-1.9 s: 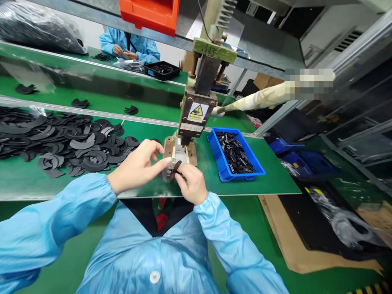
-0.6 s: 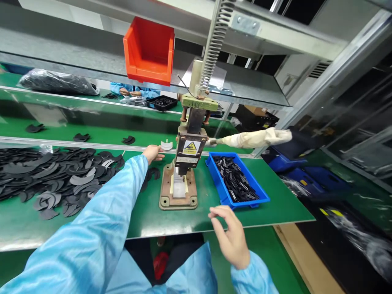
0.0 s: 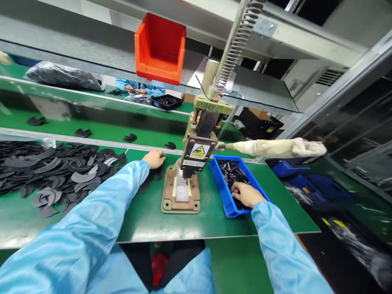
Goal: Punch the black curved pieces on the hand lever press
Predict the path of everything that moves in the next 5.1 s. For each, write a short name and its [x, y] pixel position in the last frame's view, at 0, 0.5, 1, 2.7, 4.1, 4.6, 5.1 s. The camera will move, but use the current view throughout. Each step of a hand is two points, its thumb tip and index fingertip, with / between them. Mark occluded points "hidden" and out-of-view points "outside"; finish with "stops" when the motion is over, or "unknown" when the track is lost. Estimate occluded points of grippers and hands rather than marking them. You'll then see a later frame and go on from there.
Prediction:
cloth-wrapped press lever: [273, 148] [273, 148] [273, 148] [250, 177] [226, 180] [228, 183] [229, 183]
small black plastic strip: hidden [242, 188] [196, 208] [182, 183] hidden hidden hidden
black curved piece: hidden [156, 173] [156, 173] [156, 173] [157, 175] [175, 178] [177, 184]
left hand: [165, 158]/[165, 157] [168, 153]/[167, 152] [182, 215]/[189, 198] [178, 184]/[180, 185] [151, 175]/[156, 168] [178, 181]/[172, 175] [181, 180]/[172, 180]
right hand: [233, 196]/[232, 191] [242, 190]/[241, 190] [203, 210]/[196, 208] [245, 193]/[249, 195] [224, 217]/[224, 221] [223, 219]/[225, 223] [225, 221]/[225, 224]

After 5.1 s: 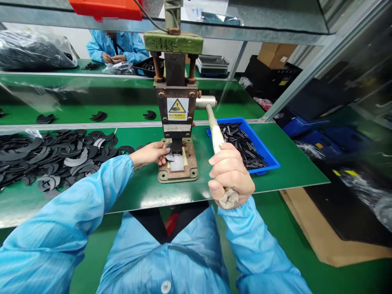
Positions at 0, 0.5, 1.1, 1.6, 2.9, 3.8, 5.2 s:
cloth-wrapped press lever: [218, 140] [218, 140] [214, 136] [213, 136] [212, 137] [234, 109] [268, 63]
black curved piece: [170, 154] [171, 155] [170, 152] [170, 152] [170, 152] [167, 152] [138, 193]
black curved piece: hidden hidden [152, 146] [155, 145] [167, 151] [169, 153] [154, 181]
left hand: [175, 150]/[167, 152] [180, 151]/[172, 153] [145, 149]/[150, 143] [152, 146]/[157, 144] [171, 151]/[165, 152] [173, 151]/[170, 153] [160, 174]/[153, 175]
right hand: [211, 183]/[215, 186] [212, 181]/[215, 186] [212, 178]/[215, 183] [212, 177]/[216, 182] [212, 177]/[215, 183] [243, 130]/[260, 92] [167, 185]/[165, 182]

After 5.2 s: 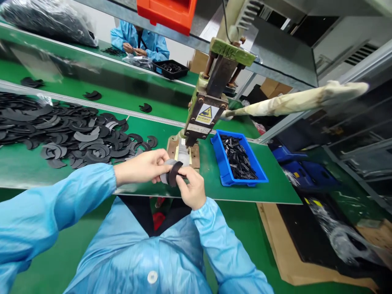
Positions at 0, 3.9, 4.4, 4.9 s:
black curved piece: [174, 173] [169, 109] stops
small black plastic strip: hidden [208, 185] [200, 190] [187, 200]
right hand: [177, 177]/[175, 174] [211, 189]/[213, 184] [204, 195]/[209, 189] [193, 202]/[201, 197]

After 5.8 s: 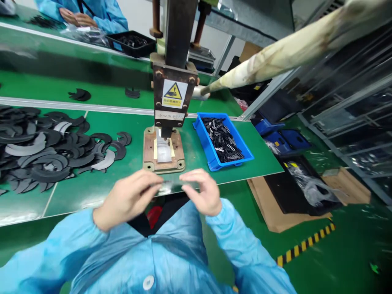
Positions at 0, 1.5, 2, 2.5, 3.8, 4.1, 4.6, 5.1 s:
cloth-wrapped press lever: [282, 56] [212, 126] [211, 125] [211, 127] [212, 128] [212, 126] stops
black curved piece: [125, 137] [126, 135] [129, 136] [138, 142] [159, 141] stops
black curved piece: hidden hidden hidden hidden hidden [122, 140] [128, 139] [123, 128]
left hand: [157, 186]/[163, 181] [119, 137]/[131, 133] [127, 133]/[132, 134] [141, 144]/[137, 144] [165, 142]/[160, 141] [167, 148]/[164, 144] [129, 144]/[130, 136] [132, 135]/[124, 133]
right hand: [185, 186]/[186, 177] [206, 161]/[209, 168] stops

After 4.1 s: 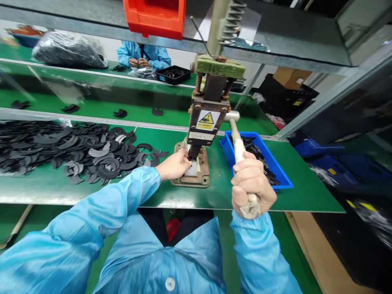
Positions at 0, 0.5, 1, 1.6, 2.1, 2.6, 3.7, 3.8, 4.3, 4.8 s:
cloth-wrapped press lever: [239, 150] [237, 150] [236, 149] [236, 151] [236, 150] [296, 113] [303, 101] stops
black curved piece: [189, 160] [188, 159] [188, 159] [188, 159] [188, 159] [186, 158] [172, 190] [171, 192] [169, 194] [170, 129]
black curved piece: [157, 154] [160, 153] [159, 145] [181, 154] [182, 156] [179, 161] [167, 186] [169, 189] [175, 191] [173, 130]
left hand: [193, 165]/[190, 161] [160, 158]/[162, 151] [164, 151]/[159, 148] [187, 157]/[180, 155] [188, 158]/[179, 157] [186, 156]/[179, 158] [175, 178]/[167, 178] [174, 180]/[166, 176] [178, 187]/[172, 188] [175, 131]/[171, 134]
right hand: [232, 186]/[235, 193] [231, 185]/[234, 192] [232, 186]/[235, 192] [231, 186]/[235, 192] [232, 185]/[235, 191] [285, 137]/[312, 91] [179, 191]/[178, 187] [179, 192]/[178, 190] [181, 195]/[177, 190] [204, 209]/[199, 201]

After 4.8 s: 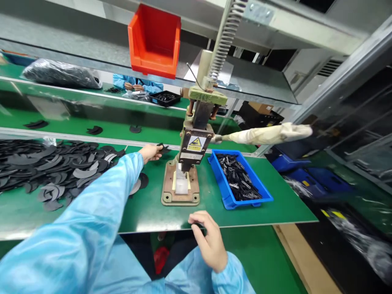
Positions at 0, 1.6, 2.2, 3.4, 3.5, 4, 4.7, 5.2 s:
cloth-wrapped press lever: [263, 136] [263, 136] [263, 136] [224, 168] stops
black curved piece: [162, 147] [169, 142] stops
small black plastic strip: hidden [240, 178] [186, 213] [180, 176] [180, 175] hidden hidden hidden
black curved piece: hidden hidden hidden hidden hidden [137, 163] [178, 173] [180, 176]
left hand: [166, 148]/[163, 151] [161, 153]/[160, 149] [179, 221]/[185, 209] [174, 179]/[180, 178] [172, 177]/[178, 176] [138, 165]/[137, 160] [179, 173]/[170, 174] [181, 175]/[175, 175]
right hand: [195, 227]/[190, 219] [241, 181]/[239, 178] [192, 218]/[189, 212] [223, 200]/[229, 210] [219, 203]/[224, 212] stops

